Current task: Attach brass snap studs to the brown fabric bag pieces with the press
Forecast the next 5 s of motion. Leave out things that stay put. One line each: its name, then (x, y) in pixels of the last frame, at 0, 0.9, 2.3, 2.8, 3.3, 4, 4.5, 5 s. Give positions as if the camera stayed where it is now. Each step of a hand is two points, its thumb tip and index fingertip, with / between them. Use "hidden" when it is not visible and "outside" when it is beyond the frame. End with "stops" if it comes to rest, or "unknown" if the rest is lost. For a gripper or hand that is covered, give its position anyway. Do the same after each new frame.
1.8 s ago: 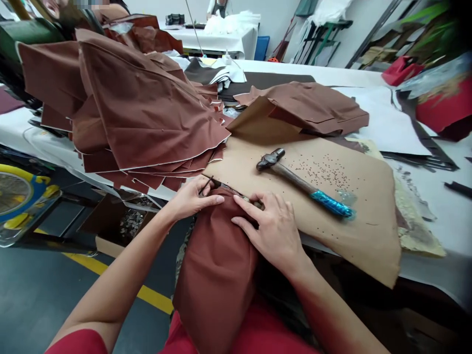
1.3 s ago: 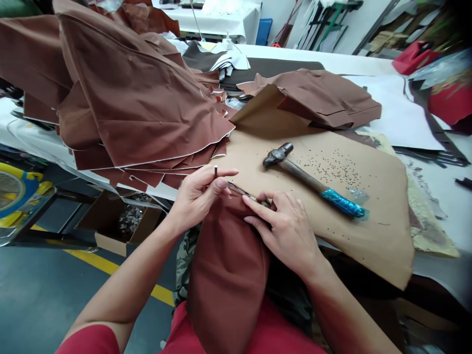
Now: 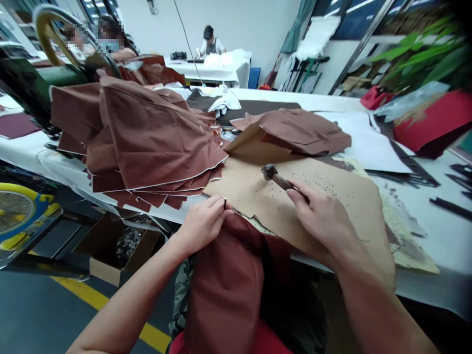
hammer with blue grip: (286, 185) (297, 183) hidden (307, 199) stops
thin metal hole punch: (225, 203) (233, 215) hidden hidden outside outside (225, 290) (206, 213)
brown fabric bag piece: (227, 280) (239, 263) hidden hidden hidden hidden hidden hidden
brown fabric bag piece: hidden hidden hidden outside outside (240, 293) (230, 288) (215, 282)
left hand: (231, 212)/(228, 215) (231, 223)/(222, 231) unknown
right hand: (292, 191)/(289, 180) (300, 188)/(294, 176) unknown

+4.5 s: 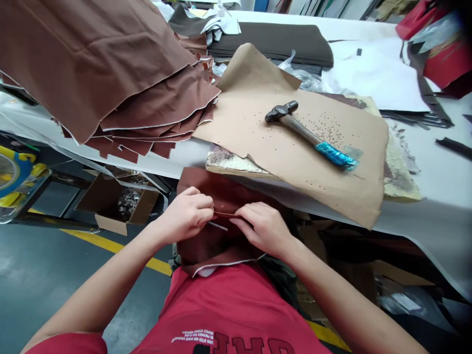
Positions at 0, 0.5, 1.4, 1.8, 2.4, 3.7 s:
hammer with blue grip: (308, 137) (308, 137) (308, 137) (308, 137) (308, 137) (278, 97)
thin metal hole punch: (218, 225) (197, 154) (212, 127) (210, 133) (208, 137) (208, 138)
brown fabric bag piece: (223, 224) (206, 215) (207, 206) (207, 203) (207, 203) (216, 206)
left hand: (211, 215)/(205, 223) (209, 165)/(184, 166) (221, 138)/(219, 144) (221, 141)/(221, 146) (220, 146)/(220, 143) (217, 141)/(217, 150)
right hand: (234, 220)/(236, 220) (227, 176)/(217, 168) (223, 171)/(223, 157) (223, 171)/(223, 158) (222, 171)/(221, 154) (277, 122)/(276, 81)

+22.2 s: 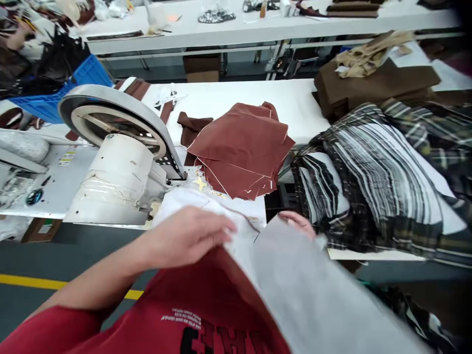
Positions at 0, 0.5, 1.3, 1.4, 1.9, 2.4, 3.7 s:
brown fabric bag piece with white lining: (254, 261) (201, 252) (195, 248) (193, 251) (174, 262) (173, 256) (153, 280)
left hand: (228, 237)/(236, 233) (197, 251)/(198, 257) (178, 252)/(181, 259) (180, 254)/(183, 261) (162, 259)/(168, 261) (164, 273)/(175, 252) (120, 265)/(119, 266)
right hand: (285, 216)/(280, 210) (200, 198)/(197, 194) (204, 188)/(200, 188) (208, 195)/(205, 197) (220, 212)/(219, 211) (241, 234)/(239, 225) (177, 273)/(179, 258)

